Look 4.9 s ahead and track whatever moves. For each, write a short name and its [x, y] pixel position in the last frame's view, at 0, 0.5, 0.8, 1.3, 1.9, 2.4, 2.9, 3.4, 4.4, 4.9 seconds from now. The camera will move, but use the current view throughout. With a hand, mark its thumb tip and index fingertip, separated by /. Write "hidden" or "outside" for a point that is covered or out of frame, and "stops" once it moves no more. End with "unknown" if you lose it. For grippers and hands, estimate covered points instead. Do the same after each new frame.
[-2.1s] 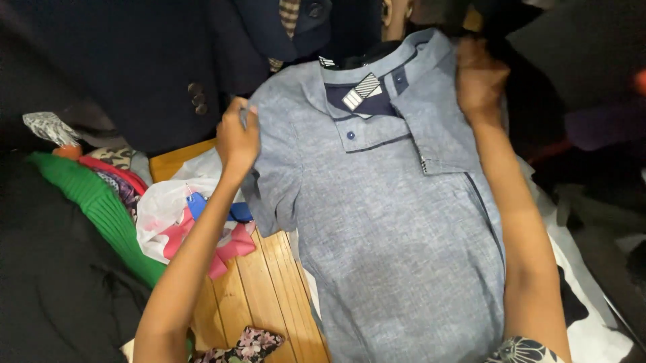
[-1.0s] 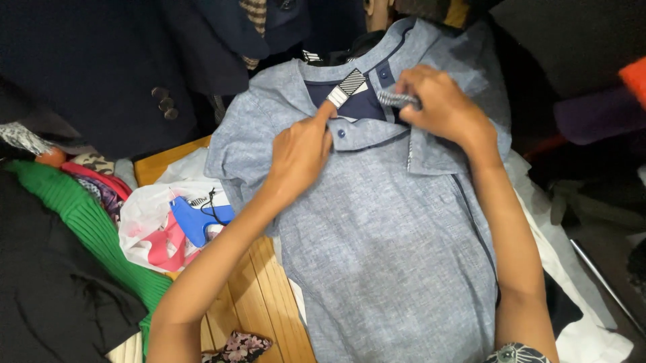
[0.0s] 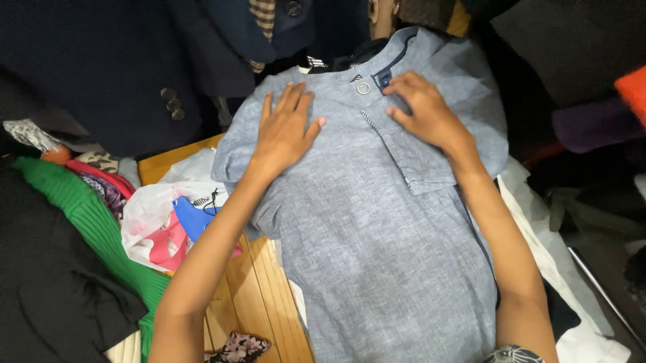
light blue chambray shirt: [378, 217] [378, 223] [384, 235] [389, 244] [394, 261] [400, 252] [411, 259] [414, 300] [417, 338] [419, 330]
left hand: [322, 120]/[312, 96] [318, 173]/[308, 143] [270, 233]/[260, 203] [256, 241]/[245, 224] [261, 255]/[229, 225] [306, 305]/[269, 280] [333, 337]/[325, 312] outside/[322, 344] outside outside
right hand: [390, 113]/[387, 94] [384, 107]/[380, 99] [399, 120]/[393, 126] [483, 214]/[479, 209] [486, 229]/[490, 221] [488, 225]/[490, 230] [516, 248]/[500, 233] [499, 349]/[518, 289] outside outside

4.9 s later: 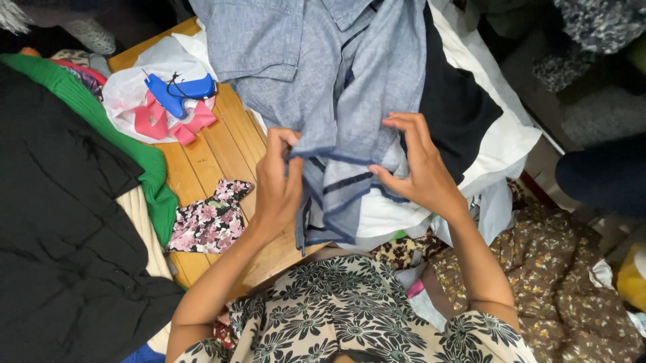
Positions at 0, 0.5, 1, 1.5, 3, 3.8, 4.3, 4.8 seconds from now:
light blue chambray shirt: [338, 73] [338, 73] [359, 68] [375, 73] [360, 78] stops
left hand: [297, 154]/[298, 151] [260, 128]/[260, 125] [309, 147]/[308, 145] [403, 224]/[411, 208] [236, 149]/[238, 147] [314, 203]/[295, 177] [286, 200]/[286, 202] [278, 216]/[284, 202]
right hand: [372, 168]/[384, 125] [396, 147]/[405, 123] [577, 92]/[576, 93] [488, 117]/[508, 102] [387, 100]/[396, 63] [385, 122]/[400, 88] [516, 148]/[516, 115] [537, 116]/[536, 107]

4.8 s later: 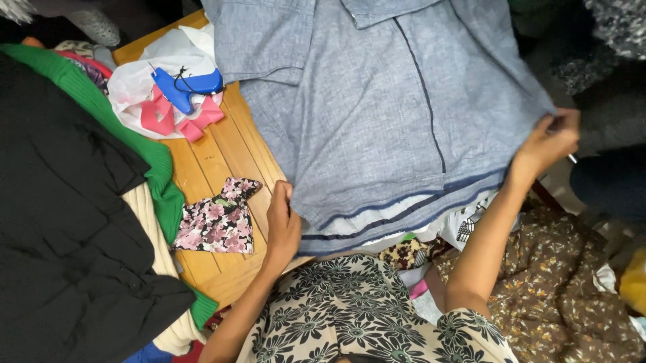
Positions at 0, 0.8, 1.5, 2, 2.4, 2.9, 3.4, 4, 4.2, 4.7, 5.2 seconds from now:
light blue chambray shirt: [373, 76] [378, 74] [377, 77] [382, 79] [387, 82] [362, 84] stops
black top: [59, 207] [59, 207] [59, 207] [59, 207] [59, 207] [59, 207] [59, 207] [59, 207] [9, 251] outside outside
left hand: [287, 217]/[293, 203] [297, 207]/[300, 201] [357, 221]/[352, 218] [373, 232]/[369, 229] [360, 197]/[355, 159] [274, 197]/[259, 162] [122, 239]/[93, 214] [51, 263]/[36, 249] [47, 267]/[35, 250] [20, 274]/[1, 256] [33, 245]/outside
right hand: [552, 121]/[553, 112] [551, 129]/[563, 101] [442, 197]/[439, 168] [459, 185]/[455, 191] [424, 123]/[439, 82] [362, 132]/[368, 96] [221, 158]/[216, 124] [120, 181]/[108, 149] [132, 165]/[129, 147] [44, 197]/[59, 196] [64, 282]/[91, 284]

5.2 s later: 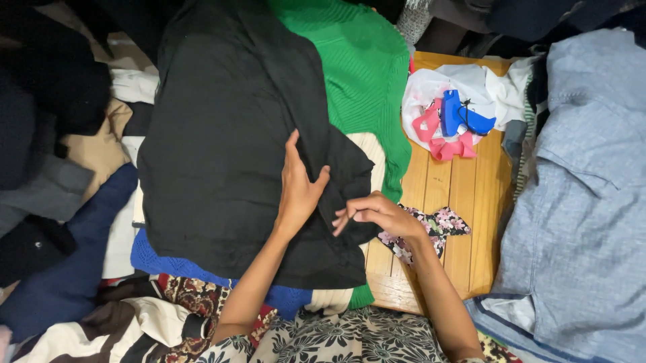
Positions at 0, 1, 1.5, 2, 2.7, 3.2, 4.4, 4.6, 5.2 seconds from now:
black top: [247, 151] [309, 190] [349, 204] [430, 227] [399, 229] [410, 222] [411, 214] stops
left hand: [325, 168]/[296, 128] [421, 289]/[457, 258] [384, 210]/[400, 174] [410, 184]/[416, 178] [435, 174]/[433, 152] [430, 152]/[440, 143] [422, 150]/[434, 140] [437, 151]/[436, 141] [440, 165]/[445, 155]
right hand: [349, 217]/[354, 229] [409, 158]/[439, 126] [520, 164]/[548, 159] [612, 212]/[628, 187] [467, 186]/[466, 178] [441, 155]/[431, 151] [434, 154]/[433, 149] [440, 156]/[437, 156] [454, 157]/[454, 156]

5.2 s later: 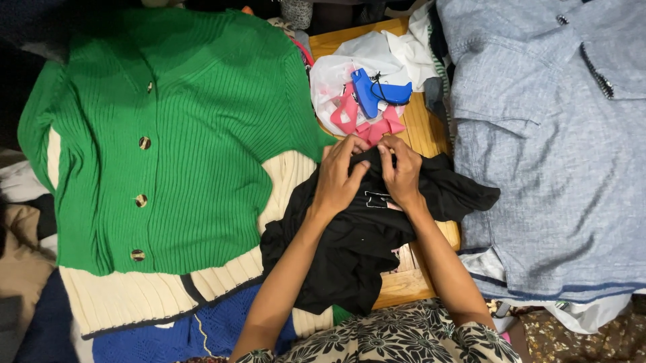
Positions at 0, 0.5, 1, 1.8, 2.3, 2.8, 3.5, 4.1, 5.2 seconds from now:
blue tagging gun: [373, 92] [373, 92] [373, 92] [373, 92] [373, 92] [373, 92] [373, 92] [373, 92] [400, 85]
left hand: [367, 164]/[368, 152] [356, 158]/[357, 149] [362, 153]/[365, 153] [350, 147]/[351, 137] [349, 150]/[351, 140] [341, 145]/[346, 141] [335, 149]/[348, 142] [337, 142]/[338, 131] [339, 140]/[339, 131]
right hand: [381, 145]/[380, 144] [388, 140]/[387, 139] [381, 138]/[381, 139] [355, 156]/[360, 149] [362, 152]/[363, 153] [387, 137]/[386, 142] [396, 131]/[396, 135] [384, 129]/[387, 121] [399, 103]/[406, 85]

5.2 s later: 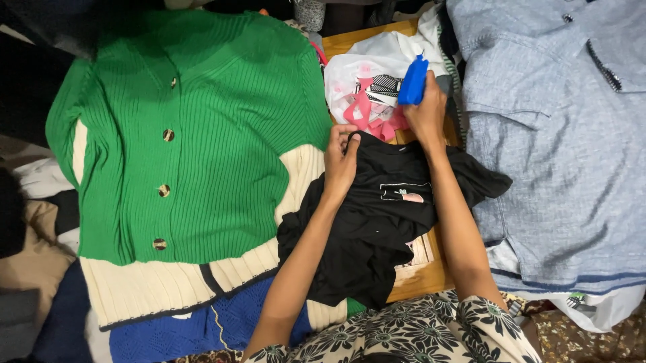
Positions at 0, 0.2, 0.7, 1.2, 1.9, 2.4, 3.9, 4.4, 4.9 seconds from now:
blue tagging gun: [413, 82] [402, 84] [398, 83] [402, 84] [401, 86] [400, 89] [415, 94] [410, 140] [418, 146]
left hand: [354, 134]/[354, 126] [357, 134]/[351, 126] [357, 134]/[351, 127] [358, 134]/[351, 126] [358, 134]/[351, 126] [358, 135]/[351, 127] [366, 139]/[354, 119] [374, 137]/[363, 124] [367, 137]/[365, 125]
right hand: [412, 99]/[419, 81] [407, 97]/[412, 79] [403, 97]/[408, 82] [398, 99]/[410, 81] [399, 103]/[410, 86] [400, 102]/[409, 86] [389, 112]/[413, 94] [378, 146]/[386, 143] [419, 134]/[392, 146]

